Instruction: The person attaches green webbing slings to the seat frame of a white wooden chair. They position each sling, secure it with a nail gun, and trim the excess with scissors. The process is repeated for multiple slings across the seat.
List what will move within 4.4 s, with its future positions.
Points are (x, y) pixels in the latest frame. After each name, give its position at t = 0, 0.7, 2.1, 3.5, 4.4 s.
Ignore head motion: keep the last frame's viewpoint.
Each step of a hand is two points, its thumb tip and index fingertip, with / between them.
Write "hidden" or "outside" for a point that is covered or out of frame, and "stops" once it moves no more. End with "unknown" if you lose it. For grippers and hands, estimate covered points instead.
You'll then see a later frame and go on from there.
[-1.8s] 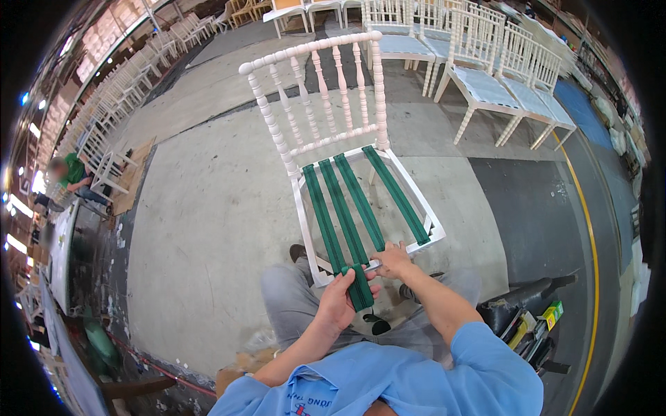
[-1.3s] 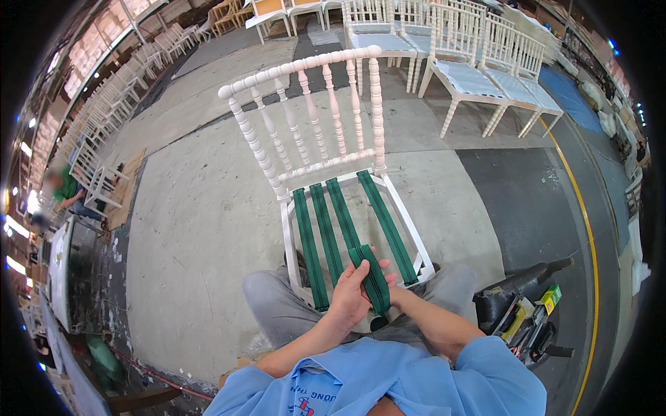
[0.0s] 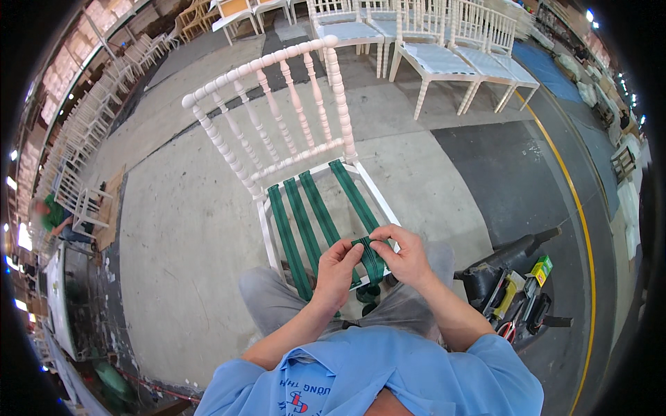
green webbing strap: (370, 260) (361, 245) (347, 229) (350, 230) (353, 232)
yellow pneumatic nail gun: (506, 295) (506, 295) (506, 295) (489, 233) (342, 172)
left hand: (359, 246)/(364, 245) (352, 231)/(348, 223) (332, 186)/(324, 170) stops
right hand: (375, 244)/(374, 237) (362, 224)/(359, 218) (339, 173)/(340, 172) (481, 234)/(486, 224) (331, 168)/(336, 173)

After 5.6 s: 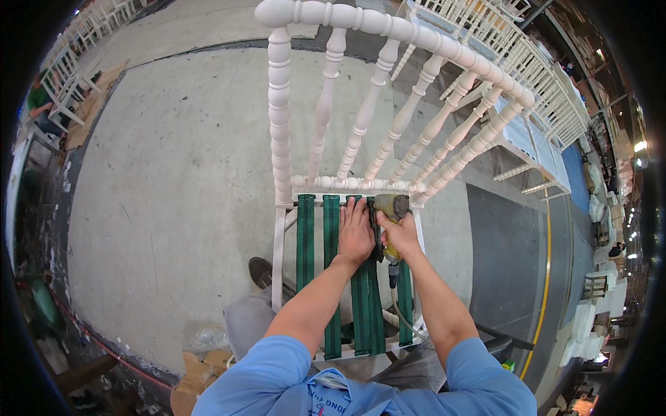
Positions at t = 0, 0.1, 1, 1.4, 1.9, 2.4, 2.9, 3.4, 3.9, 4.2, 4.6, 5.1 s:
green webbing strap: (374, 295) (373, 295) (369, 296) (368, 294) (360, 303) (367, 296) (377, 318) (365, 309) (360, 304) (366, 304) (360, 274) (342, 306)
yellow pneumatic nail gun: (391, 223) (391, 222) (514, 338) (509, 397) (481, 365) (473, 385) stops
left hand: (368, 223)/(366, 205) (368, 223)/(366, 205) (373, 206)/(361, 200) (375, 246)/(385, 254) (363, 316)/(370, 326) (369, 302)/(376, 311) (382, 329)/(387, 336) (363, 342)/(357, 336) (373, 316)/(383, 289) (373, 315)/(383, 288) (373, 318)/(383, 291) (347, 328)/(353, 334)
right hand: (376, 211)/(379, 217) (377, 212)/(380, 218) (505, 325)/(506, 317) (514, 385)/(510, 384) (485, 354)/(477, 357) (491, 362)/(492, 357) (388, 320)/(381, 320) (357, 318)/(358, 316) (361, 311)/(362, 307) (366, 302)/(352, 316) (379, 285)/(366, 279) (377, 283)/(364, 276)

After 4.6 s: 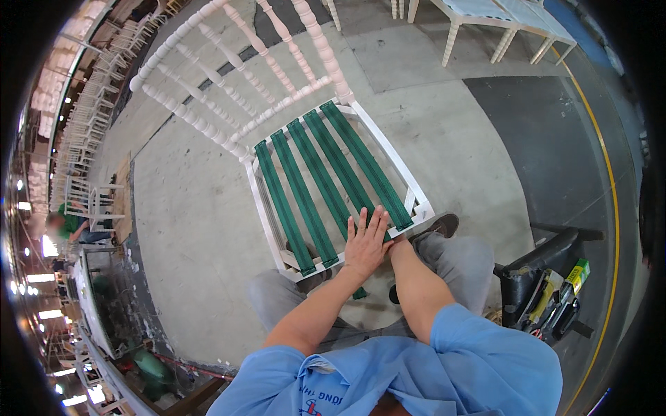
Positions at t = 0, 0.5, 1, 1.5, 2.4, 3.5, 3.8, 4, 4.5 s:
green webbing strap: (366, 206) (374, 245) (381, 264) (382, 274) (385, 241) (396, 229) stops
yellow pneumatic nail gun: (543, 296) (543, 296) (543, 296) (543, 296) (543, 296) (465, 259) (408, 248) (405, 244) (400, 246)
left hand: (391, 243)/(384, 212) (375, 263)/(384, 268) (376, 238)/(389, 237) (370, 241)/(381, 239) (373, 225)/(377, 224) (376, 213)/(384, 210) (374, 216)/(385, 212) (370, 212)/(386, 210) (375, 211)/(390, 208)
right hand: (395, 210)/(377, 208) (398, 209)/(382, 208) (408, 217)/(394, 218) (409, 219)/(396, 221) (395, 259)/(392, 265) (454, 259)/(459, 254) (392, 252)/(406, 253) (389, 248)/(404, 250) (385, 250)/(397, 253)

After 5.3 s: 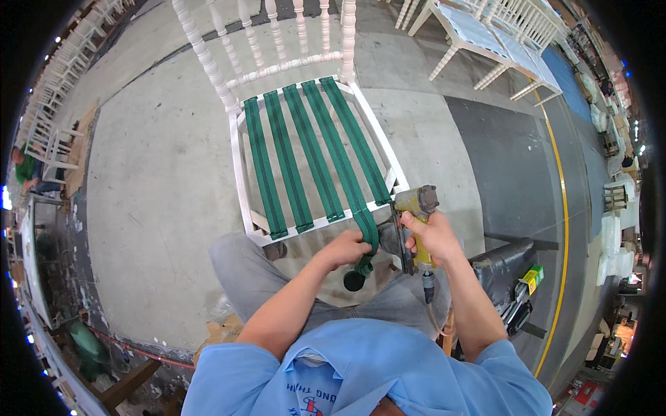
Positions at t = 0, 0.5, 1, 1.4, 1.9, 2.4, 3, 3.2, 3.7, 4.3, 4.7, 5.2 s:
green webbing strap: (366, 225) (346, 208) (345, 208) (343, 207) (344, 212) (338, 210) (347, 232) (345, 229) (340, 215) (351, 225) (332, 276) (326, 260)
yellow pneumatic nail gun: (416, 222) (393, 215) (383, 218) (395, 220) (517, 287) (502, 293) stops
red-handled scissors: (494, 332) (494, 332) (494, 332) (494, 332) (494, 332) (494, 332) (499, 344) (500, 308) (393, 210) (381, 210) (485, 252) (498, 346)
left hand: (368, 246)/(373, 244) (348, 188)/(356, 194) (346, 185)/(356, 195) (346, 185)/(356, 195) (348, 216)/(341, 198) (348, 216)/(338, 196) (350, 236)/(353, 236) (350, 220)/(355, 223) (344, 190)/(348, 203) (355, 210)/(357, 220) (309, 225)/(312, 239) (297, 211)/(310, 229)
right hand: (401, 213)/(401, 217) (375, 213)/(380, 217) (365, 217)/(370, 216) (379, 218)/(383, 217) (522, 269)/(513, 273) (508, 292)/(500, 297) (492, 335)/(502, 327) (489, 301)/(503, 285) (402, 222)/(398, 203) (390, 216)/(378, 203) (474, 241)/(489, 225) (485, 346)/(499, 342)

